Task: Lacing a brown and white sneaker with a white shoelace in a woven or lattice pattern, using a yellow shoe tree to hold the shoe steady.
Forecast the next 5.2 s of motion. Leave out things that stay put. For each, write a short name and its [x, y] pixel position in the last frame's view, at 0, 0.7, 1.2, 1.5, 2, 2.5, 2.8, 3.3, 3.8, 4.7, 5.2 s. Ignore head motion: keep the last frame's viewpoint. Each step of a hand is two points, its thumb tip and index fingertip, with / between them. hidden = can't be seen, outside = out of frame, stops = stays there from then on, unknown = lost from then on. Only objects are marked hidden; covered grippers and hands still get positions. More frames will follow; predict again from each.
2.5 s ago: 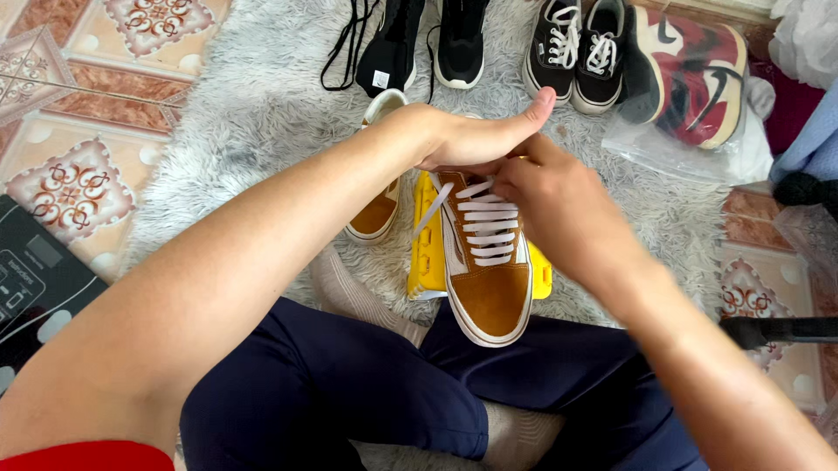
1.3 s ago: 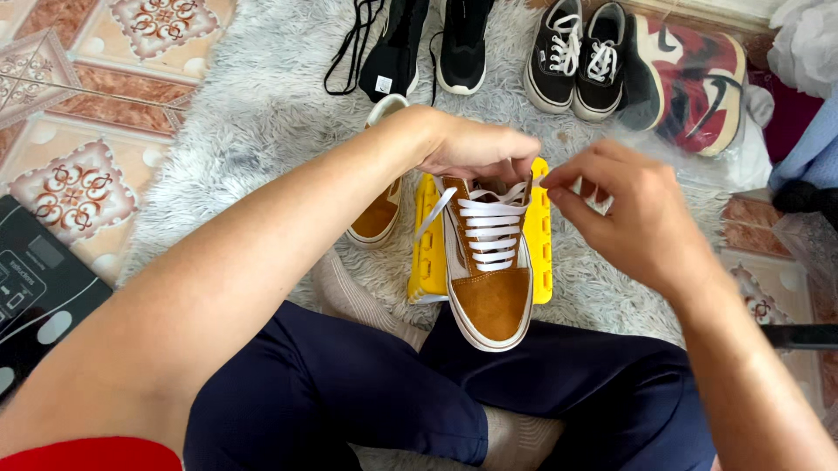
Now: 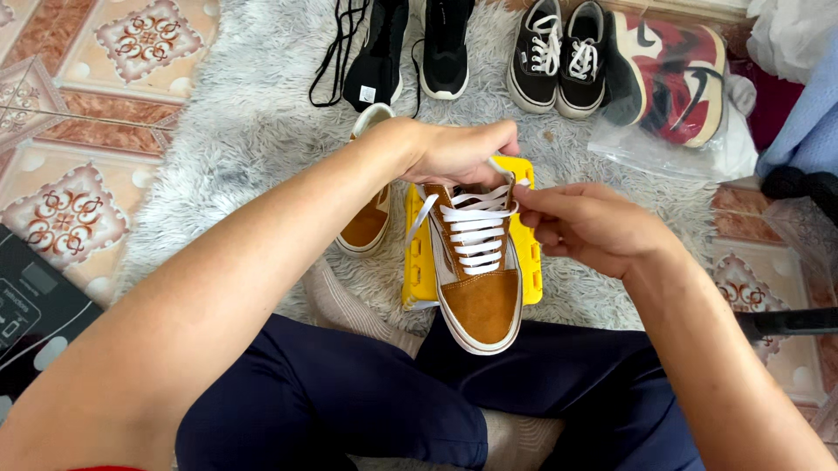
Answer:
left hand: [530, 169]/[516, 217] [534, 170]/[524, 211] [533, 168]/[525, 205] [523, 198]/[516, 213] [507, 228]/[511, 222] [513, 214]/[502, 220] [507, 211]/[499, 218] [502, 199]/[491, 195] [478, 204]/[489, 202] [492, 198]/[490, 192] [503, 168]/[509, 198]
right hand: [517, 196]/[522, 219] [530, 187]/[522, 219] [517, 204]/[522, 221] [518, 211]/[530, 208] [527, 207]/[525, 202] [526, 206]/[519, 183] [519, 203]/[524, 179] [503, 212]/[509, 176] [512, 199]/[514, 195] [493, 208]/[506, 196] [498, 204]/[506, 189]

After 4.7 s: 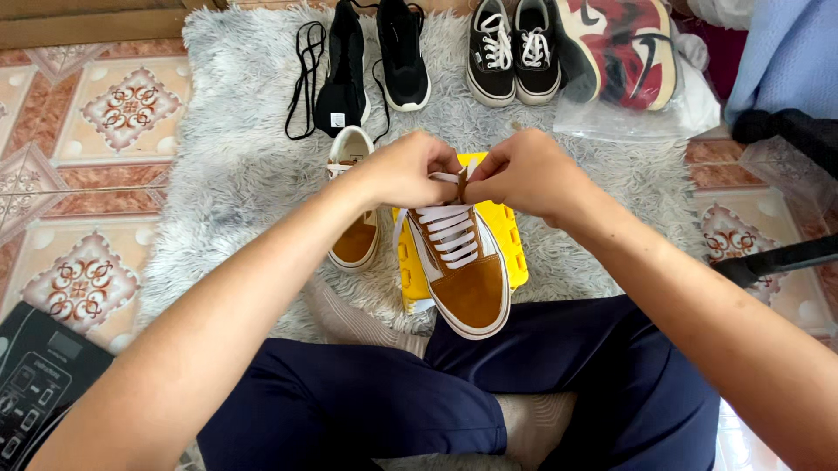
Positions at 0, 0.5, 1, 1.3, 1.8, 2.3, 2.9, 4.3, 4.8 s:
left hand: [461, 194]/[460, 188] [462, 165]/[476, 191] [453, 169]/[477, 186] [455, 158]/[480, 183] [451, 148]/[475, 187] [449, 150]/[478, 186] [467, 198]/[471, 184] [441, 193]/[456, 188] [451, 197]/[462, 183]
right hand: [463, 203]/[474, 189] [465, 198]/[471, 183] [488, 199]/[475, 182] [479, 188]/[477, 188] [467, 199]/[468, 195] [489, 202]/[469, 186] [486, 184]/[480, 184] [475, 209]/[464, 198] [480, 211]/[479, 209]

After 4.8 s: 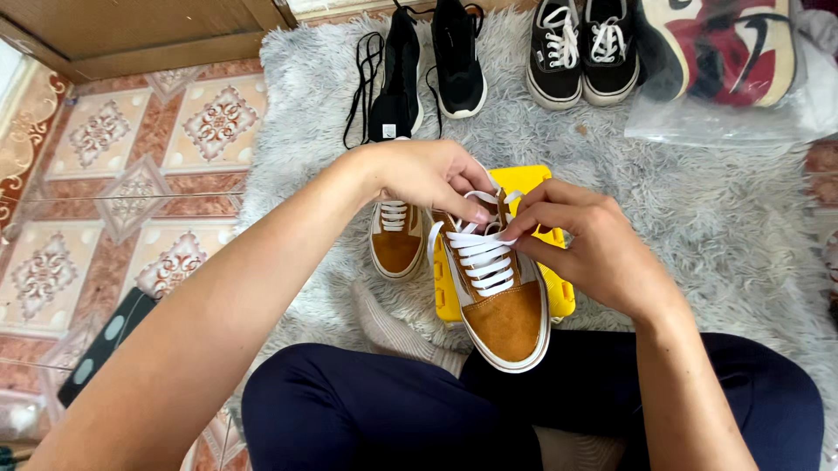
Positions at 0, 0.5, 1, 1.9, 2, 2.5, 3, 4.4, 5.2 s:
left hand: [487, 223]/[504, 205] [479, 227]/[499, 198] [498, 224]/[508, 208] [497, 224]/[505, 211] [503, 227]/[509, 210] [506, 218]/[508, 205] [498, 206]/[514, 208] [497, 214]/[518, 209] [443, 178]/[475, 168]
right hand: [515, 243]/[513, 240] [520, 226]/[522, 216] [506, 220]/[508, 223] [529, 209]/[515, 207] [528, 208]/[516, 207] [517, 230]/[511, 213] [534, 225]/[531, 224] [527, 208]/[526, 213] [485, 242]/[474, 238]

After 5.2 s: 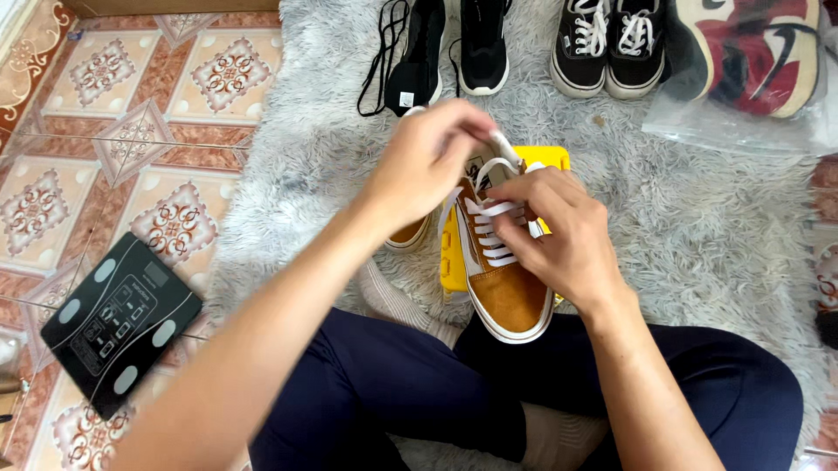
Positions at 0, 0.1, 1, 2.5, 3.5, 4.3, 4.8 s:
left hand: [466, 137]/[499, 131] [437, 161]/[453, 151] [455, 206]/[456, 199] [452, 217]/[452, 217] [461, 204]/[464, 179] [457, 200]/[463, 171] [457, 199]/[461, 172]
right hand: [501, 206]/[492, 199] [500, 206]/[498, 201] [512, 194]/[512, 182] [468, 193]/[476, 192] [477, 185]/[485, 179] [487, 189]/[478, 180] [458, 222]/[467, 215]

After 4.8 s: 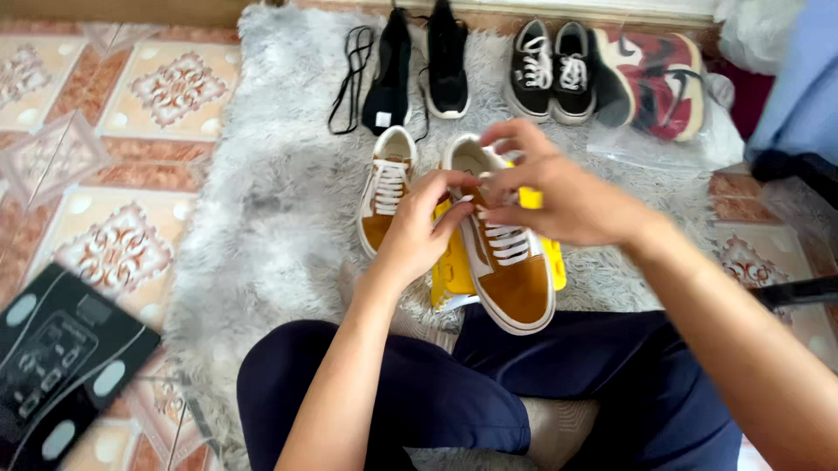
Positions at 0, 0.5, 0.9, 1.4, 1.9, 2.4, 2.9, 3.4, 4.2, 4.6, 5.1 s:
white shoelace: [505, 235] [500, 228] [505, 229] [506, 230] [505, 228] [504, 226] [503, 224] [502, 225] [503, 223] [515, 224] [519, 223]
left hand: [472, 204]/[476, 179] [472, 211]/[477, 178] [481, 217]/[484, 202] [472, 200]/[479, 199] [472, 205]/[481, 182] [473, 213]/[482, 181] [468, 217]/[480, 185] [463, 221]/[475, 191] [477, 213]/[481, 190] [524, 189]/[520, 184] [501, 174]/[518, 177]
right hand: [482, 222]/[490, 216] [497, 181]/[493, 175] [495, 192]/[499, 186] [499, 206]/[486, 205] [494, 194]/[500, 192] [489, 193]/[484, 193] [486, 196]/[481, 185] [538, 181]/[517, 156] [594, 200]/[588, 183] [546, 170]/[529, 183] [529, 184]/[525, 172]

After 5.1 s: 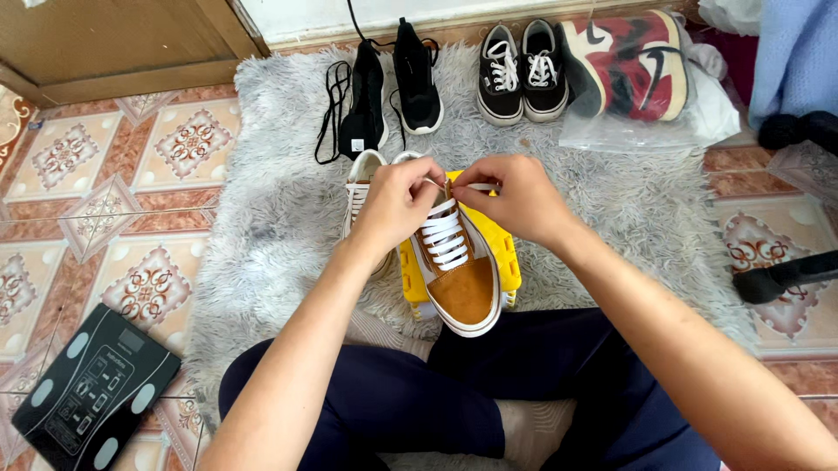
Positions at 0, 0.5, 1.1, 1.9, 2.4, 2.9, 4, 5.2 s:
left hand: [430, 187]/[444, 188] [415, 192]/[446, 184] [444, 194]/[448, 198] [419, 167]/[429, 193] [428, 154]/[443, 202] [420, 149]/[440, 173] [443, 324]/[441, 314] [395, 238]/[395, 232]
right hand: [457, 193]/[453, 182] [474, 201]/[483, 204] [476, 202]/[471, 212] [429, 162]/[437, 182] [436, 167]/[440, 191] [461, 192]/[448, 174] [487, 290]/[486, 273] [473, 231]/[473, 240]

